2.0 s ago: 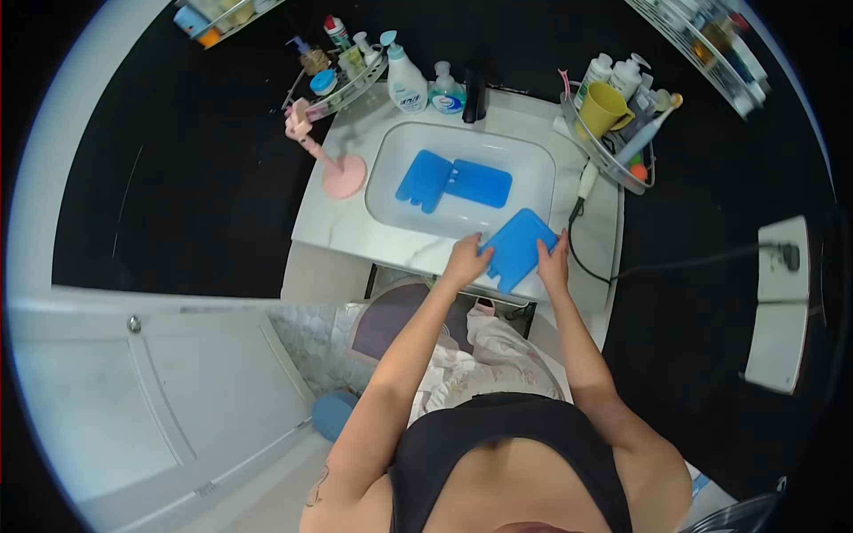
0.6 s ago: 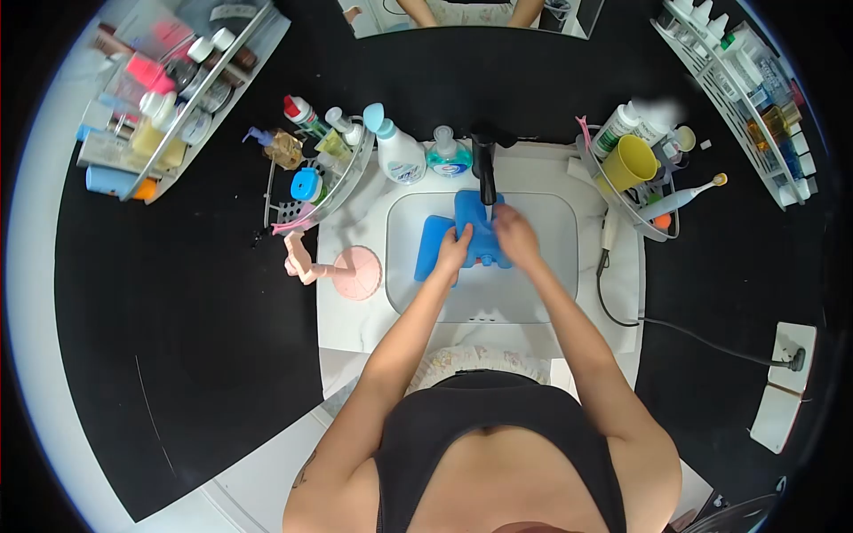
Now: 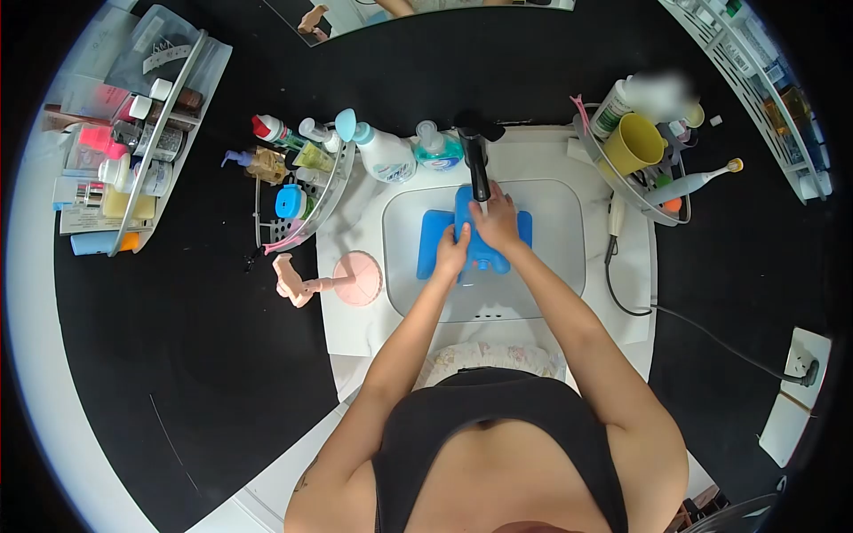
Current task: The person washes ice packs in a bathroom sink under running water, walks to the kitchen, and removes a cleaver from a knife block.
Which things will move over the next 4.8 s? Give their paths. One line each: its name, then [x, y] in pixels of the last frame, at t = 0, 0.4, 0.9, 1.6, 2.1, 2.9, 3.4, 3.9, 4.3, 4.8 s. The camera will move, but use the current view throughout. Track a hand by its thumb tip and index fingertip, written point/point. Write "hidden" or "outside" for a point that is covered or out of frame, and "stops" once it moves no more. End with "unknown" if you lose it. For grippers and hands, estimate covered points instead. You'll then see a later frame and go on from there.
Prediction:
blue ice pack: [477, 232] [491, 235] [499, 238] [467, 223] [488, 250] [481, 234] [475, 227] [502, 229] [498, 235] [492, 238]
left hand: [466, 224]/[466, 230] [477, 225]/[470, 228] [512, 210]/[499, 190] [460, 208]/[448, 214] [489, 218]/[474, 219] [471, 225]/[468, 219] [475, 219]/[465, 209] [483, 226]/[477, 211] [504, 223]/[491, 200] [504, 229]/[499, 199]
right hand: [474, 205]/[483, 180] [510, 206]/[499, 210] [524, 212]/[518, 210] [462, 239]/[473, 212] [505, 205]/[500, 210] [500, 198]/[492, 204] [476, 245]/[478, 226] [520, 215]/[513, 218] [514, 217]/[520, 223] [514, 216]/[509, 217]

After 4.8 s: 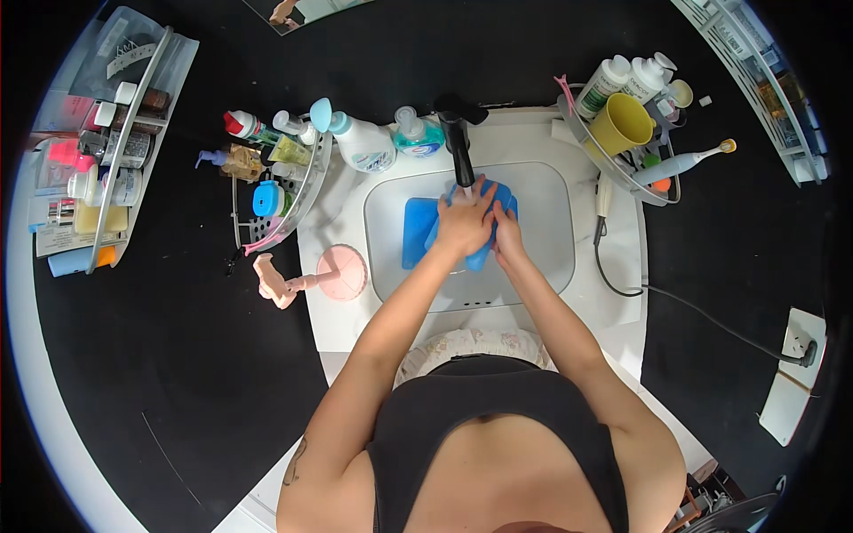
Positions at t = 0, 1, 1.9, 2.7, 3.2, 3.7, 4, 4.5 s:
blue ice pack: [477, 224] [458, 226] [456, 230] [459, 228] [457, 232] [459, 222] [465, 232] [485, 217]
left hand: [490, 215]/[483, 184] [449, 215]/[437, 203] [450, 224]/[431, 205] [447, 221]/[443, 208] [444, 219]/[431, 212] [448, 218]/[447, 224] [455, 224]/[436, 221] [473, 202]/[463, 202]
right hand: [500, 200]/[494, 201] [471, 210]/[470, 201] [470, 192]/[465, 200] [475, 200]/[475, 200] [462, 200]/[469, 206] [464, 204]/[470, 197] [468, 204]/[465, 209] [505, 200]/[508, 200]

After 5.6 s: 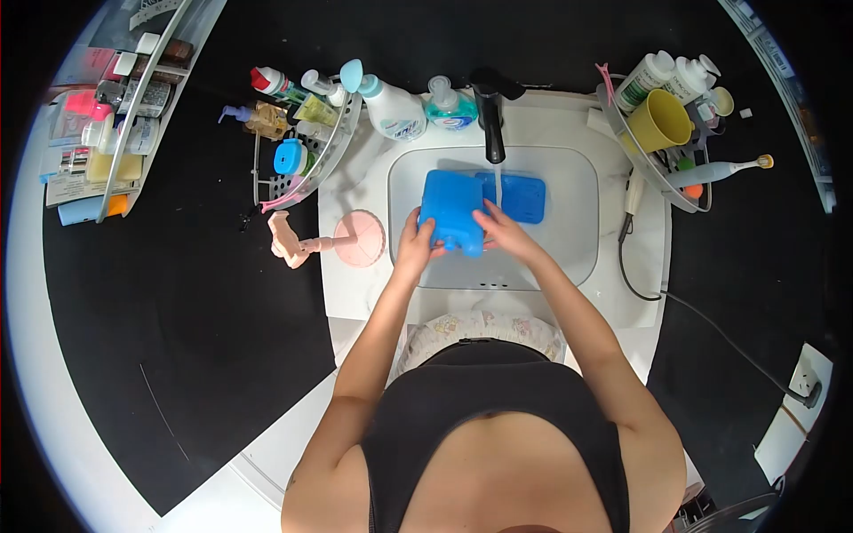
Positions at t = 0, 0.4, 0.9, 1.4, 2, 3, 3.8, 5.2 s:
blue ice pack: [452, 209] [456, 207] [424, 245] [476, 223] [487, 225] [482, 225] [487, 229] [352, 303]
blue ice pack: [513, 197] [513, 197] [513, 197] [513, 197] [513, 197] [513, 197] [513, 197] [495, 222]
left hand: [433, 220]/[428, 210] [442, 224]/[436, 206] [402, 260]/[390, 242] [459, 220]/[452, 216] [482, 219]/[476, 209] [481, 206]/[475, 201] [490, 212]/[470, 206] [330, 302]/[336, 303]
right hand: [477, 212]/[480, 203] [475, 227]/[486, 195] [496, 217]/[503, 178] [481, 220]/[488, 200] [484, 189]/[489, 186] [492, 182]/[486, 181] [488, 174]/[488, 178] [505, 219]/[497, 218]

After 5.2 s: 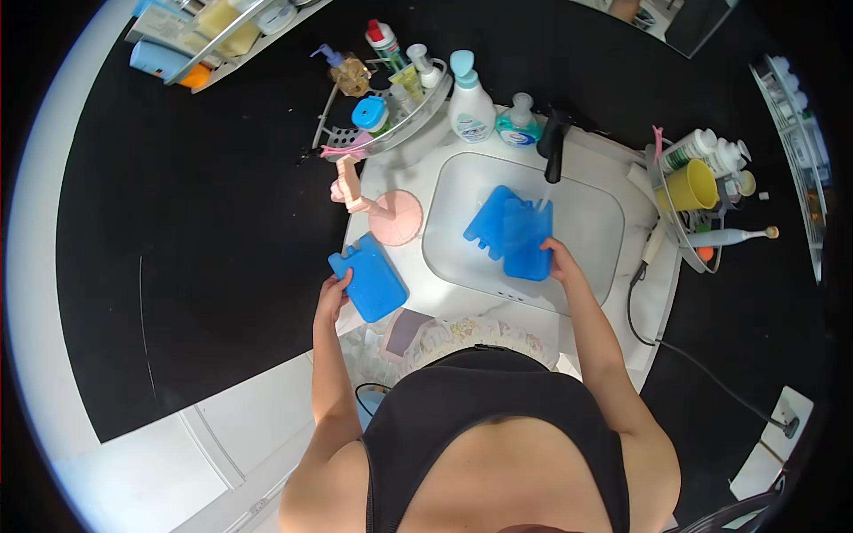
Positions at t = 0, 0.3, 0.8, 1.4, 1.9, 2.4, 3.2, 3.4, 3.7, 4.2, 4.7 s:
blue ice pack: [528, 239] [523, 237] [536, 219] [528, 226] [527, 226] [537, 227] [529, 210] [532, 213] [530, 221] [529, 219] [524, 207]
left hand: [350, 270]/[353, 274] [358, 269]/[344, 274] [545, 238]/[551, 212] [533, 214]/[517, 197] [522, 189]/[513, 202] [539, 213]/[530, 200] [505, 190]/[509, 197] [509, 191]/[512, 196] [518, 195]/[513, 201] [542, 233]/[525, 206] [508, 185]/[527, 201]
right hand: [539, 238]/[528, 237] [530, 225]/[526, 228] [559, 207]/[542, 209] [541, 200]/[540, 208] [542, 192]/[552, 191] [559, 191]/[558, 194] [526, 266]/[526, 237] [523, 251]/[523, 224] [538, 196]/[546, 190] [559, 198]/[543, 205] [521, 208]/[543, 189]

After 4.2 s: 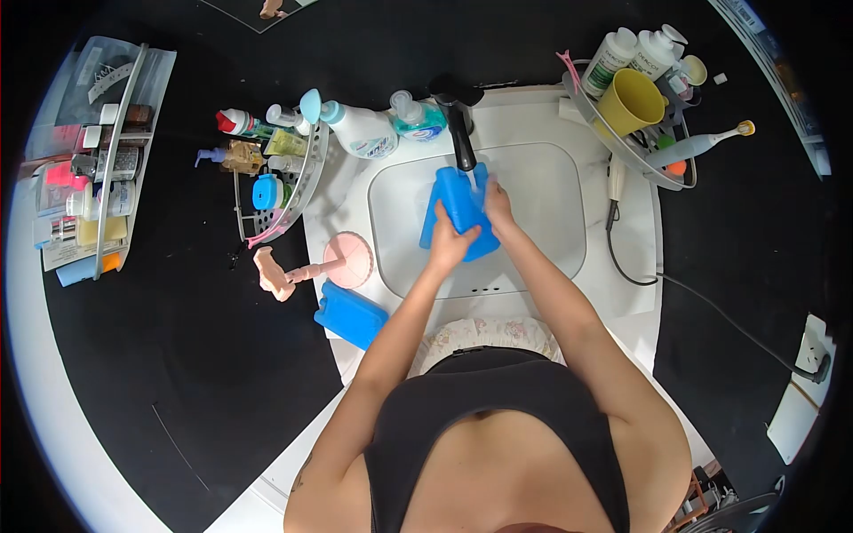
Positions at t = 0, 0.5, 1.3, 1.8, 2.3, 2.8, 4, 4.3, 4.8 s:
blue ice pack: [465, 213] [452, 206] [437, 200] [396, 209] [386, 210] [383, 225] [344, 317] stops
blue ice pack: [431, 220] [431, 220] [431, 220] [443, 217] [493, 220] [502, 213] [478, 218] [470, 218] [492, 201]
left hand: [481, 224]/[456, 201] [432, 186]/[463, 190] [421, 179]/[430, 180] [406, 209]/[392, 202] [397, 226]/[375, 206] [389, 232]/[378, 228] [309, 318]/[295, 328] [434, 222]/[426, 209] [457, 190]/[456, 186]
right hand: [492, 174]/[482, 185] [445, 212]/[462, 180] [482, 230]/[485, 198] [444, 210]/[455, 208] [502, 208]/[509, 206] [516, 202]/[519, 198] [504, 203]/[501, 202] [502, 204]/[497, 201] [514, 203]/[513, 196]

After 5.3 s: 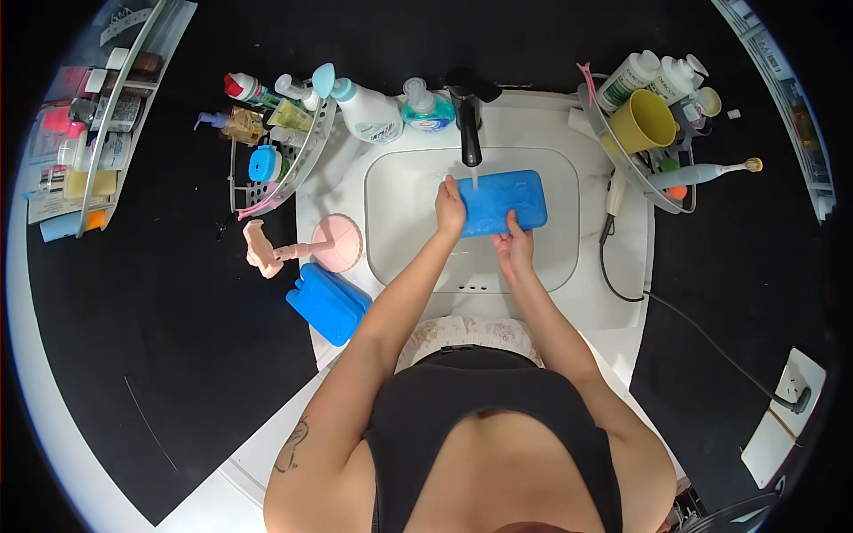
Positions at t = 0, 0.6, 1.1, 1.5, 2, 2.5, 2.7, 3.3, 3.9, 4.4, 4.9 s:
blue ice pack: [500, 203] [476, 216] [466, 224] [455, 233] [452, 236] [454, 235] [454, 235] [455, 234] [456, 234] [454, 231] [450, 226]
left hand: [456, 177]/[457, 183] [478, 219]/[470, 199] [466, 215]/[447, 200] [456, 224]/[439, 208] [450, 224]/[436, 209] [450, 220]/[437, 206] [452, 220]/[437, 205] stops
right hand: [513, 211]/[515, 205] [492, 194]/[496, 194] [478, 185]/[472, 180] [465, 185]/[461, 175] [464, 190]/[452, 183] [468, 189]/[456, 180] [471, 185]/[459, 176] [468, 183]/[455, 174] [467, 177]/[455, 171] [468, 175]/[462, 167] [462, 179]/[451, 171]

